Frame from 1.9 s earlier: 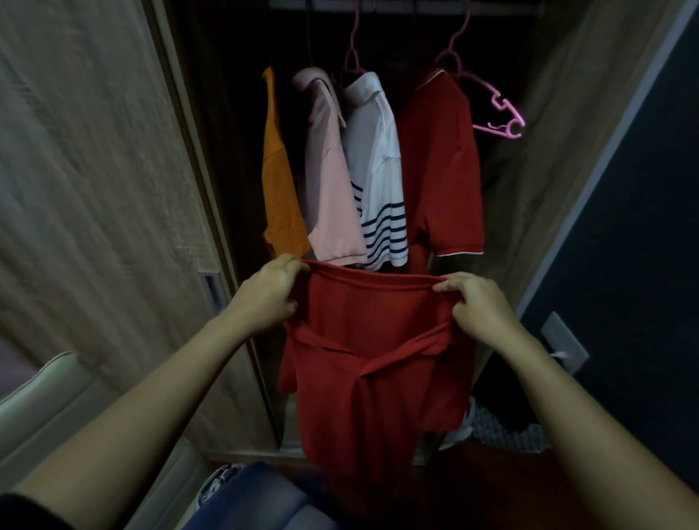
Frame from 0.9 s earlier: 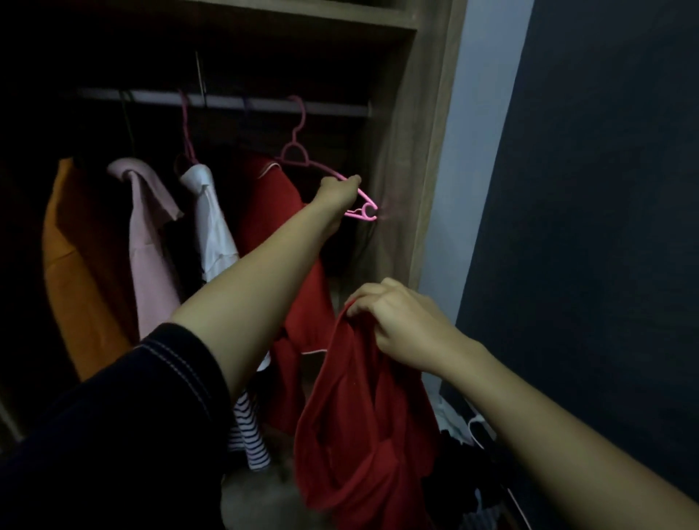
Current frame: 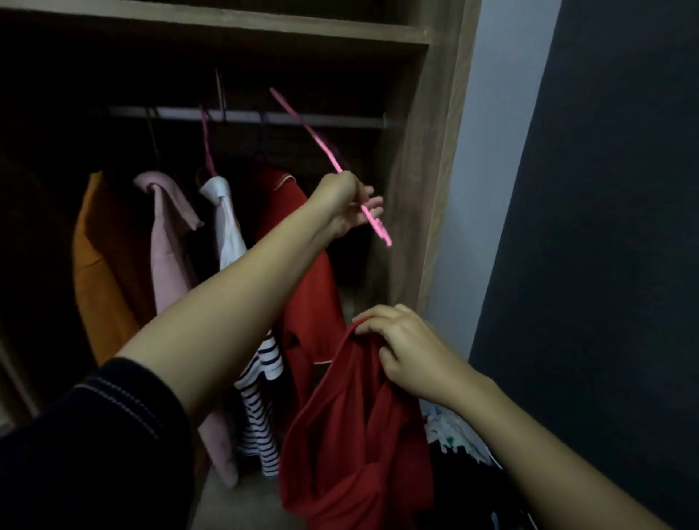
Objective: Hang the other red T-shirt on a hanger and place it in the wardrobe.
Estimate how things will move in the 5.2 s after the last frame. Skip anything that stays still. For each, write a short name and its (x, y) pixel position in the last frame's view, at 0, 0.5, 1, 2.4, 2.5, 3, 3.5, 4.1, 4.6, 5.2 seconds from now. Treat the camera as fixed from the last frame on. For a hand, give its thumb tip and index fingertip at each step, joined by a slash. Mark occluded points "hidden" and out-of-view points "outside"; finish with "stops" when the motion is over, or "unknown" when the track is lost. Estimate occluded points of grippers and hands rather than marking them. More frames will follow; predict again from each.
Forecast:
red polo T-shirt with yellow collar trim: (358, 443) (303, 509) outside outside outside outside outside outside (292, 403) (383, 307)
pink plastic hanger: (339, 169) (236, 301) (39, 516) (240, 420) (248, 395) (193, 357) (150, 364) (189, 327) (314, 222) (349, 164)
left hand: (354, 207)/(362, 191) (166, 338)/(184, 336) outside (108, 435)/(120, 432) (149, 469)/(166, 434) (54, 385)/(55, 389) (1, 400)/(33, 402) (23, 399)/(48, 387) (215, 323)/(226, 303) (314, 216)/(304, 201)
right hand: (383, 344)/(347, 328) (330, 389)/(310, 361) (291, 426)/(274, 378) (255, 384)/(289, 378) (262, 363)/(295, 369) (270, 347)/(294, 326) (314, 380)/(332, 379) (217, 347)/(239, 318) (263, 232)/(278, 248) (354, 201)/(365, 181)

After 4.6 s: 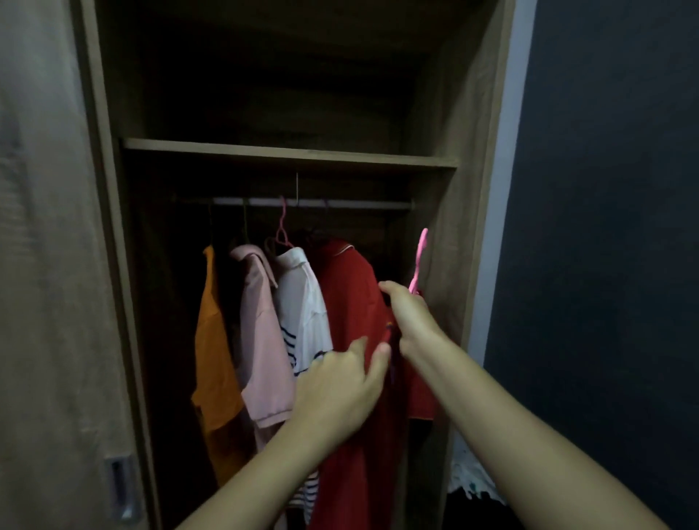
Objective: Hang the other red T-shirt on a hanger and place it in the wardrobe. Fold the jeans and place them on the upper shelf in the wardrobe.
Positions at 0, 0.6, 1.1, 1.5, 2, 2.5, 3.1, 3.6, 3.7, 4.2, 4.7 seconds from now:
red polo T-shirt with yellow collar trim: (399, 404) (433, 297) (413, 265) (410, 262) (561, 322) stops
pink plastic hanger: (416, 279) (410, 240) (381, 228) (374, 232) stops
left hand: (380, 338)/(367, 331) (376, 274)/(364, 263) (356, 282)/(353, 250) (362, 302)/(355, 269) (308, 320)/(292, 302) outside unknown
right hand: (379, 286)/(379, 296) (413, 264)/(417, 250) (393, 247)/(389, 238) (386, 252)/(383, 251) (344, 295)/(342, 278) outside outside outside outside outside (123, 529)/(127, 528)

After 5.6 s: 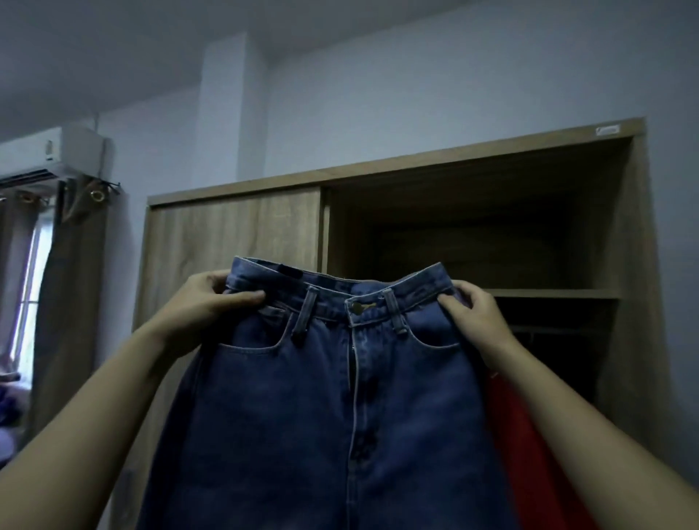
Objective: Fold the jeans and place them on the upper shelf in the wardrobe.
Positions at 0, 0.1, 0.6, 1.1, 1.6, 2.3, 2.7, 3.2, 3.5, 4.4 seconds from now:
blue jeans: (339, 410) (336, 398) (338, 394) (357, 413) (354, 410) (374, 486) (371, 496) (353, 505) (380, 527) outside
left hand: (269, 295)/(264, 283) (265, 280)/(257, 272) (250, 290)/(252, 269) (308, 291)/(317, 306) (364, 282)/(366, 294) (353, 309)/(344, 308) (336, 290)/(334, 290) (318, 282)/(319, 288) (266, 401)/(323, 454) (287, 458)/(294, 446)
right hand: (437, 293)/(432, 285) (438, 289)/(430, 284) (471, 286)/(453, 293) (401, 296)/(391, 313) (425, 272)/(348, 295) (394, 340)/(404, 324) (460, 525)/(447, 516) (420, 485)/(415, 476) (427, 449)/(424, 451) (442, 476)/(444, 454)

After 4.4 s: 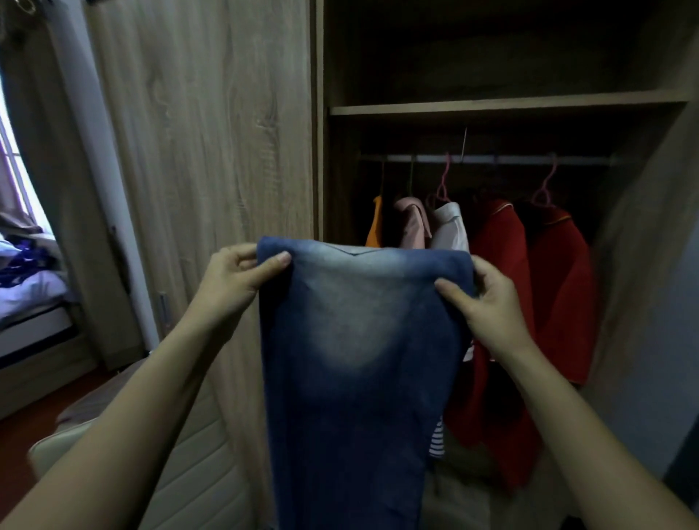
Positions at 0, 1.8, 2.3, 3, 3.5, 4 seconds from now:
blue jeans: (355, 366) hidden hidden (331, 413) (334, 391) (326, 400)

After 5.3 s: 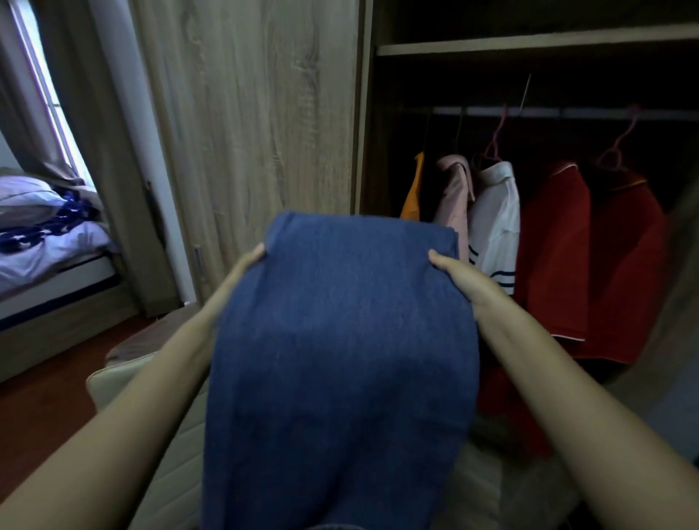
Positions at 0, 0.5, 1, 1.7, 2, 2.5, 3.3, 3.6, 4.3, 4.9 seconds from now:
blue jeans: hidden hidden (353, 386) (362, 367) (341, 327) (376, 269) (639, 12) (647, 1) outside (672, 7)

